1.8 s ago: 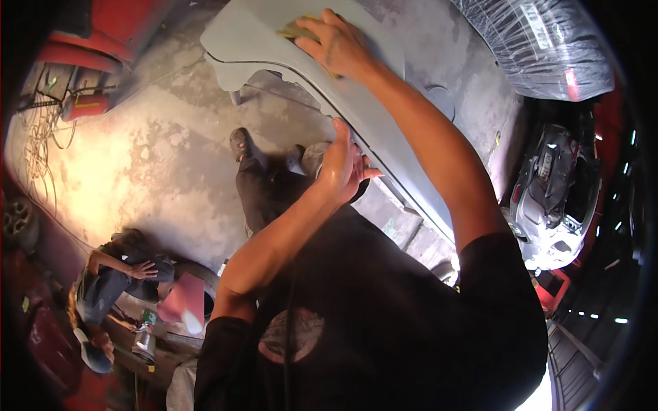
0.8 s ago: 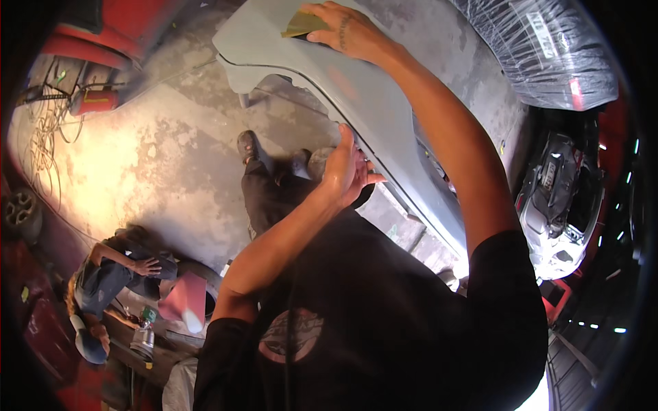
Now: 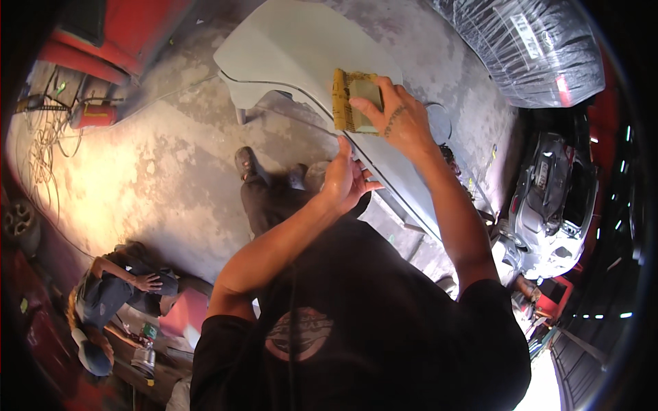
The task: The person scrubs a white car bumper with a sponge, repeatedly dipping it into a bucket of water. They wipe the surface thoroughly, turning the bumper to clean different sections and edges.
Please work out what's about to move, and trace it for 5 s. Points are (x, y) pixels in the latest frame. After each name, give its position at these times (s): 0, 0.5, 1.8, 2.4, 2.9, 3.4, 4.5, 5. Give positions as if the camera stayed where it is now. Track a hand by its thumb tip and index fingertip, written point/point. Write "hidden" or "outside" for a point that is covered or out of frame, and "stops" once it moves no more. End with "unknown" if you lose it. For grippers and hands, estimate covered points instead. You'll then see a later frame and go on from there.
yellow-green sanding sponge wrapped in sandpaper: (358, 101) (358, 106) (381, 86) (382, 85) (396, 115) (378, 105) (348, 100) (356, 108)
left hand: (341, 133)/(374, 139) (342, 140)/(350, 143) (379, 101)/(371, 81) (392, 114)/(391, 84) (404, 130)/(381, 84) (324, 128)/(317, 117) (338, 126)/(336, 120) (345, 128)/(341, 117)
right hand: (364, 101)/(379, 81) (373, 101)/(381, 85) (396, 90)/(401, 66) (402, 95)/(398, 78) (406, 109)/(403, 87) (372, 116)/(374, 90) (340, 106)/(338, 86) (345, 112)/(342, 92)

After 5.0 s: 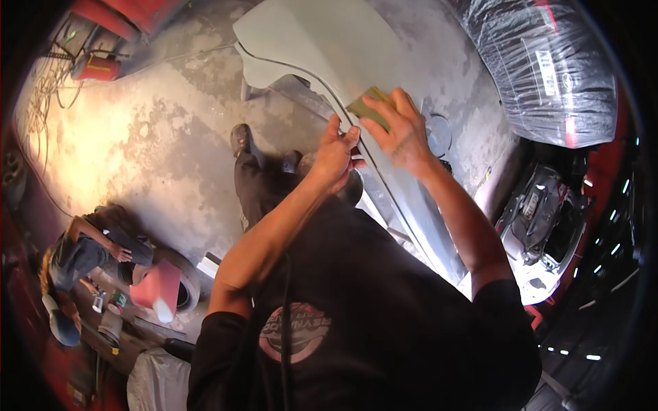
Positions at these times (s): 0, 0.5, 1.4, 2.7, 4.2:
yellow-green sanding sponge wrapped in sandpaper: (373, 108) (353, 75) (334, 43) (362, 82) (332, 51)
right hand: (361, 110)/(362, 88) (345, 83)/(347, 62) (329, 56)/(331, 36) (351, 84)/(355, 65) (332, 66)/(332, 46)

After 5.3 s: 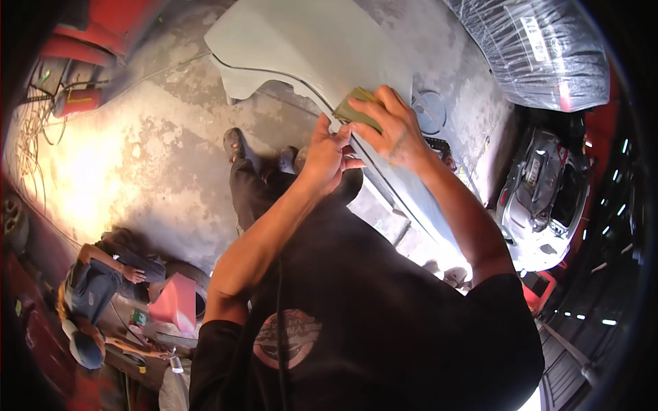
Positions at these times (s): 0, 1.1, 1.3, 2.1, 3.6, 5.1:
yellow-green sanding sponge wrapped in sandpaper: (360, 110) (323, 42) (357, 95) (325, 46) (353, 96) (388, 118)
right hand: (345, 114)/(344, 87) (320, 55)/(319, 35) (350, 110)/(348, 86) (323, 62)/(325, 44) (342, 97)/(343, 76) (381, 123)/(381, 101)

